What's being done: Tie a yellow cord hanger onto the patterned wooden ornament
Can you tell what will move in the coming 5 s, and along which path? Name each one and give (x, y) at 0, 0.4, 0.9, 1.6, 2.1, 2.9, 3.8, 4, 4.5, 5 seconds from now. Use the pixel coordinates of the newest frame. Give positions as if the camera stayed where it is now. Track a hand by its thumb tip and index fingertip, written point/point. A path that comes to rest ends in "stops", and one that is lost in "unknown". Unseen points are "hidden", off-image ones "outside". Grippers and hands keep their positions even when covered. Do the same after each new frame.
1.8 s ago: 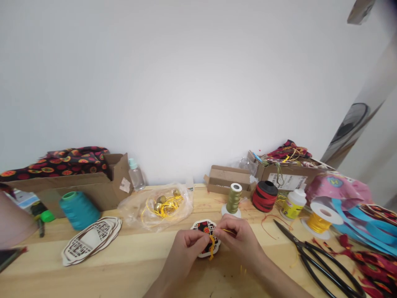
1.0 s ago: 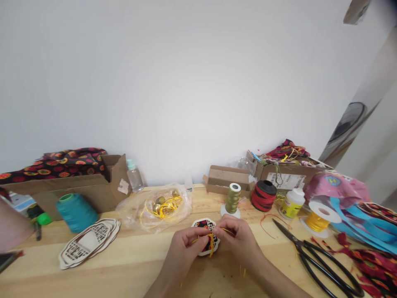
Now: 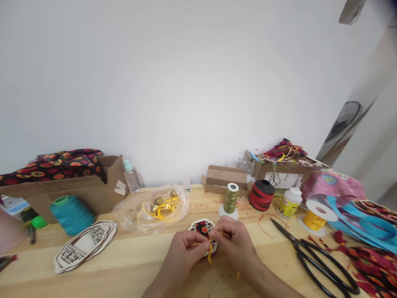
yellow cord: (210, 246) (211, 243) (211, 242) (211, 242) (210, 243) (210, 248) (209, 243) (211, 243) (207, 242) (202, 238)
left hand: (213, 243)/(212, 248) (210, 239)/(214, 241) (209, 239)/(213, 236) (211, 242)/(211, 243) (210, 241)/(210, 243) (211, 244)/(209, 245) (209, 237)/(210, 238) (211, 242)/(211, 240) (208, 236)/(206, 239) (204, 231)/(200, 233)
right hand: (211, 231)/(212, 241) (211, 230)/(212, 239) (212, 227)/(214, 237) (210, 227)/(213, 238) (210, 228)/(214, 241) (209, 231)/(213, 241) (213, 226)/(215, 237) (212, 228)/(216, 241) (211, 227)/(216, 240) (217, 222)/(217, 236)

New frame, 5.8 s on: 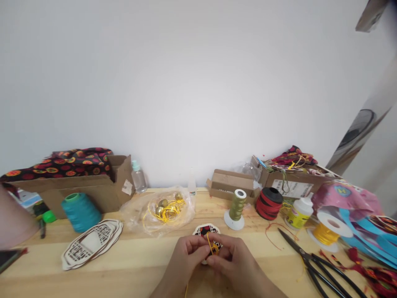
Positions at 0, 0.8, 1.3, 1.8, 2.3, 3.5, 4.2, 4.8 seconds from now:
left hand: (214, 245)/(213, 253) (213, 242)/(213, 250) (213, 242)/(213, 244) (213, 242)/(211, 244) (215, 245)/(206, 241) (214, 242)/(215, 244) (215, 245)/(214, 247) (217, 248)/(217, 247)
right hand: (207, 259)/(203, 248) (215, 245)/(206, 242) (215, 245)/(207, 241) (213, 247)/(207, 243) (216, 244)/(214, 247) (224, 229)/(225, 231) (219, 241)/(219, 232) (217, 240)/(214, 247)

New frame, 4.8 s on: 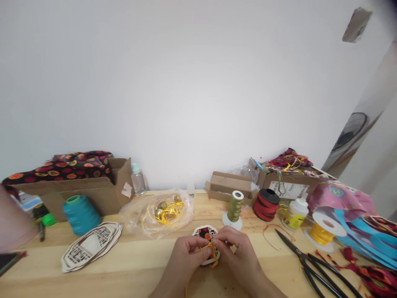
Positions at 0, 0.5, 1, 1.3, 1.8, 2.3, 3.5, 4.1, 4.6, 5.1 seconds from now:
left hand: (215, 248)/(216, 248) (213, 243)/(213, 246) (212, 242)/(212, 248) (212, 243)/(212, 240) (212, 245)/(213, 245) (215, 248)/(214, 247) (214, 244)/(215, 248) (216, 247)/(217, 247) (216, 244)/(216, 249) (216, 248)/(218, 251)
right hand: (215, 241)/(212, 248) (215, 234)/(214, 243) (216, 236)/(216, 246) (216, 234)/(215, 242) (215, 233)/(215, 241) (217, 233)/(217, 242) (222, 229)/(222, 239) (220, 232)/(218, 240) stops

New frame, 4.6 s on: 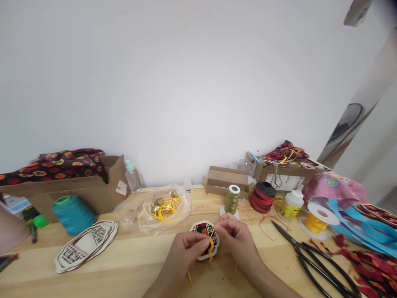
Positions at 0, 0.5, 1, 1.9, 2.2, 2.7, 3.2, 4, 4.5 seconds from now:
yellow cord: (211, 244) (211, 248) (198, 235) (208, 235) (210, 236) (209, 232) (206, 241) (207, 244) (209, 237)
patterned wooden ornament: (204, 240) (204, 240) (197, 234) stops
left hand: (212, 239)/(213, 243) (212, 243)/(214, 245) (198, 226)/(199, 227) (211, 237)/(213, 250) (213, 238)/(219, 241) (213, 236)/(215, 240) (211, 235)/(211, 244) (210, 237)/(212, 236) (208, 237)/(209, 235)
right hand: (216, 225)/(214, 234) (214, 227)/(213, 235) (218, 222)/(218, 230) (210, 241)/(202, 222) (213, 241)/(203, 223) (213, 239)/(203, 226) (210, 239)/(202, 238) (211, 235)/(207, 241) (213, 236)/(208, 240)

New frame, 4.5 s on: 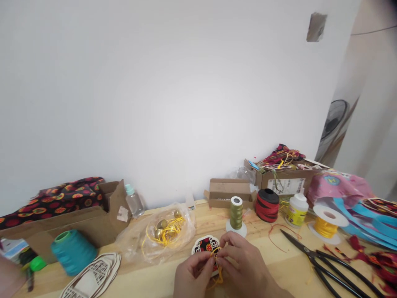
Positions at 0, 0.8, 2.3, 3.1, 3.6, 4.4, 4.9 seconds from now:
yellow cord: (217, 258) (215, 253) (218, 256) (220, 263) (220, 262) (220, 267) (219, 261)
left hand: (216, 259)/(217, 256) (216, 254)/(211, 245) (219, 258)/(219, 258) (221, 259)/(218, 263) (221, 260)/(219, 265) (221, 259)/(219, 265) (221, 259)/(219, 261)
right hand: (222, 256)/(217, 262) (217, 254)/(212, 262) (218, 249)/(221, 264) (220, 250)/(221, 255) (231, 232)/(232, 240) (218, 255)/(217, 262) (221, 248)/(223, 260)

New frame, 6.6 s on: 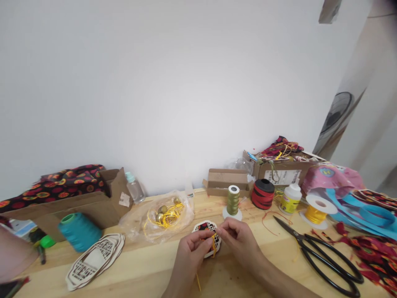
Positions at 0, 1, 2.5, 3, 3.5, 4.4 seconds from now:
left hand: (216, 236)/(215, 234) (215, 240)/(214, 240) (216, 236)/(216, 244) (216, 241)/(215, 239) (215, 238)/(214, 243) (217, 241)/(219, 241)
right hand: (217, 227)/(221, 239) (216, 230)/(220, 243) (216, 228)/(220, 241) (215, 229)/(219, 241) (214, 229)/(215, 241) (218, 237)/(221, 251)

